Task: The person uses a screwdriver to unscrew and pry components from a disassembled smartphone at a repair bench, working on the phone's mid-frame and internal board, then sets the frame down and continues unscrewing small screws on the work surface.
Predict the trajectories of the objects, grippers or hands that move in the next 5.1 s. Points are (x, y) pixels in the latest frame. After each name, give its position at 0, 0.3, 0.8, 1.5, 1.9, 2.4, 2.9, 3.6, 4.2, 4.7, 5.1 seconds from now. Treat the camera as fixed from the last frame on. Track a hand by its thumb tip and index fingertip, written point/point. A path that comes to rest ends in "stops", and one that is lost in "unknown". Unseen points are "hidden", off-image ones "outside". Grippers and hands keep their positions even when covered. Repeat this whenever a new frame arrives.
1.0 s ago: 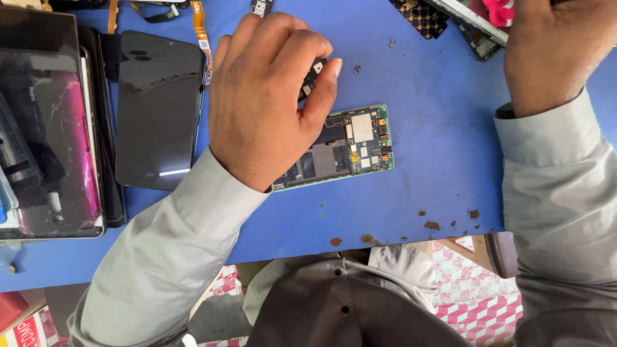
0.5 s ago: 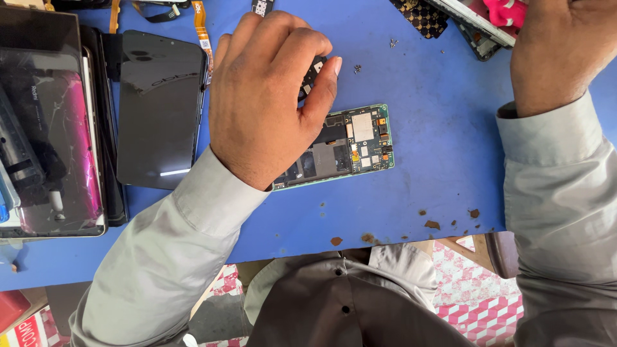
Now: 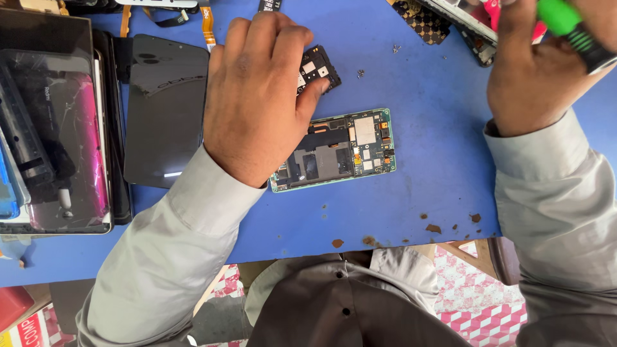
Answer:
green and black screwdriver: (561, 19) (524, 42) (507, 59) (516, 56) (481, 76) (492, 65) (508, 53) (464, 72) (446, 94) (451, 86) (462, 78)
black phone mid-frame cover: (314, 72) (316, 72) (313, 70) (314, 79) (338, 61) (384, 60) (397, 53) (399, 94) (384, 86) (379, 76) (362, 75)
left hand: (320, 85)/(306, 41) (317, 102)/(308, 47) (310, 97)/(307, 37) (312, 103)/(308, 37) (335, 95)/(338, 26) (347, 97)/(358, 40) (342, 75)/(345, 32) (395, 143)/(370, 49) (367, 107)/(353, 34) (354, 93)/(343, 36) (351, 101)/(348, 48)
right hand: (524, 12)/(520, 25) (491, 39)/(496, 33) (478, 40)/(487, 25) (477, 30)/(478, 9) (433, 63)/(448, 33) (426, 66)/(451, 43) (439, 64)/(467, 36) (414, 155)/(424, 41) (373, 128)/(405, 60) (369, 126)/(413, 48) (385, 118)/(439, 40)

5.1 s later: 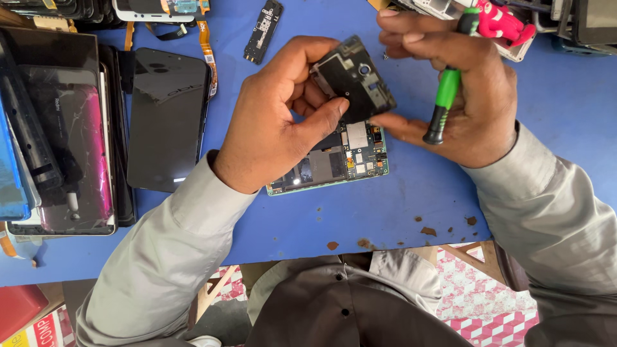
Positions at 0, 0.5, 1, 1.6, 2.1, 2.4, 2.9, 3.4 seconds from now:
green and black screwdriver: (449, 83) (439, 107) (424, 121) (459, 101) (457, 99) (452, 104) (449, 105) (447, 109)
black phone mid-frame cover: (354, 81) (352, 81) (354, 91) (359, 123) (364, 149) stops
left hand: (344, 106)/(339, 55) (367, 143)/(339, 25) (364, 156)/(351, 40) (354, 168)/(361, 84) (359, 195)/(370, 117) (358, 198)/(364, 118) (357, 189)/(361, 119) (361, 187)/(362, 117)
right hand: (378, 123)/(423, 47) (382, 126)/(399, 95) (369, 144)/(382, 114) (412, 88)/(410, 84) (419, 69)/(418, 74) (407, 80)/(417, 79) (405, 84)/(416, 83) (400, 87)/(410, 85)

